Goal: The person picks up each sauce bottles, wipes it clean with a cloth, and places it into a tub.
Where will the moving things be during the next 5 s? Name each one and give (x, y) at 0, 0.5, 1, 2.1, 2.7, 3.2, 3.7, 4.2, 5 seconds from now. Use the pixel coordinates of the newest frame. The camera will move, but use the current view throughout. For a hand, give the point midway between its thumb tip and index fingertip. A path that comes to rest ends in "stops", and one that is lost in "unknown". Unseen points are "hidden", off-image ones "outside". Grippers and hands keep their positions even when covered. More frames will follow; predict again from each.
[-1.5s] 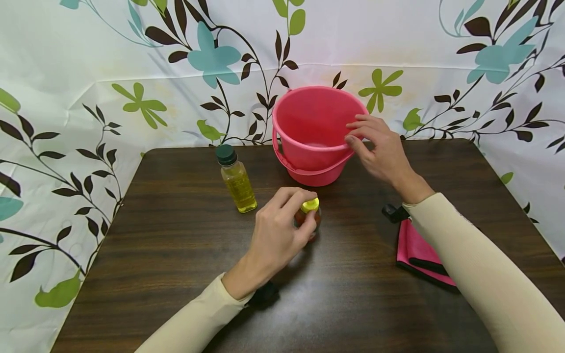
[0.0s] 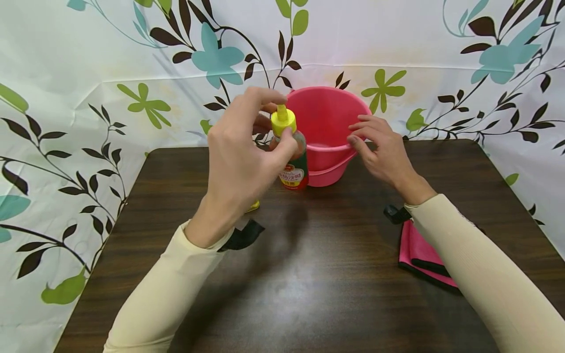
red sauce bottle with yellow nozzle: (292, 155) (294, 134) (301, 124) (315, 106) (316, 121) (314, 128) (322, 143) stops
left hand: (276, 112) (273, 83) (280, 73) (303, 56) (310, 94) (305, 110) (301, 109) stops

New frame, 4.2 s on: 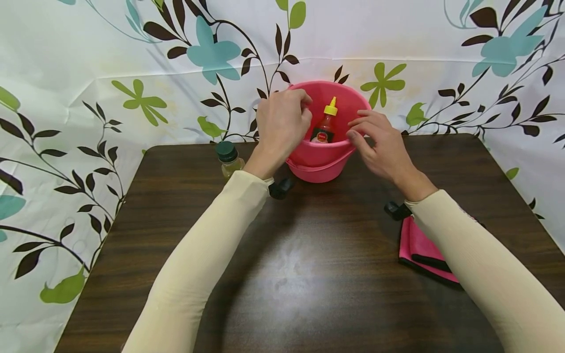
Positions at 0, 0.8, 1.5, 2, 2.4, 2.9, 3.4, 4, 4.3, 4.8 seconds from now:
yellow oil bottle with green cap: (231, 166) (231, 166) (231, 166) (231, 166) (231, 166) (236, 181) (246, 191) (293, 211) (300, 212) (304, 211)
left hand: (299, 103) (297, 103) (251, 139) (230, 156) (223, 157) (220, 159) (232, 168) (290, 196) (298, 199) (299, 200)
right hand: (339, 135) (341, 126) (352, 159) (325, 185) (289, 205) (266, 217) (290, 217) (336, 238) (363, 231) (400, 215)

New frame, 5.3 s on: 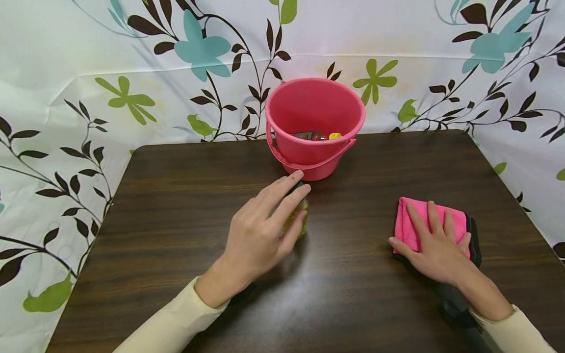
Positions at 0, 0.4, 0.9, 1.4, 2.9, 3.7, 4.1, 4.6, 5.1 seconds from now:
pink cloth with black trim: (434, 228) (427, 229) (430, 227) (431, 226) (385, 195) (309, 208) (308, 201) (307, 203) (306, 208)
right hand: (392, 221) (387, 222) (390, 222) (397, 219) (404, 186) (301, 189) stops

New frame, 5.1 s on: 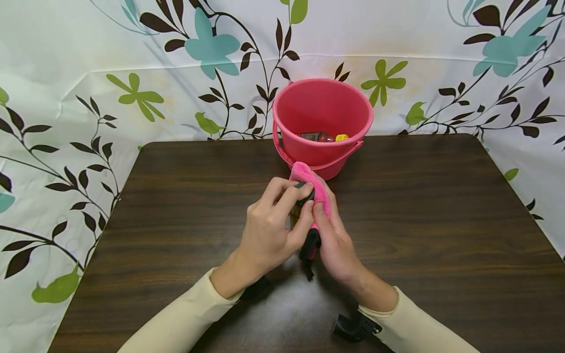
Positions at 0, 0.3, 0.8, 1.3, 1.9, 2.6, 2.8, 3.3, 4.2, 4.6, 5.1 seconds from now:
pink cloth with black trim: (319, 205) (318, 206) (316, 215) (315, 233) (315, 232) (320, 224) (320, 219) (325, 195) (331, 204) (325, 207) (322, 204)
right hand: (304, 189) (304, 188) (307, 192) (304, 204) (302, 205) (305, 200) (306, 197) (320, 175) (326, 184) (316, 191) (304, 192)

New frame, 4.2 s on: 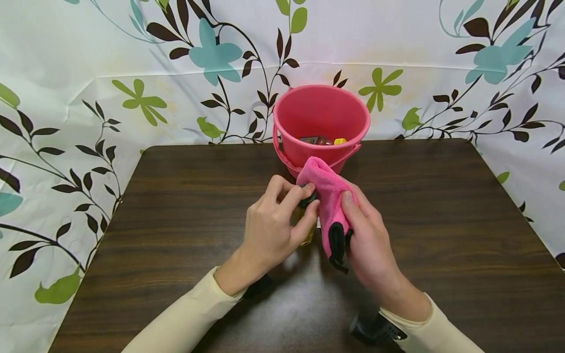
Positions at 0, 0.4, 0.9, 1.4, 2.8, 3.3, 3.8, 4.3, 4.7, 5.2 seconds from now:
pink cloth with black trim: (330, 204) (324, 207) (321, 205) (321, 208) (315, 235) (321, 212) (333, 194) (336, 201) (337, 202) (334, 206)
right hand: (326, 185) (316, 192) (305, 193) (306, 196) (307, 204) (311, 195) (332, 176) (335, 182) (336, 183) (331, 187)

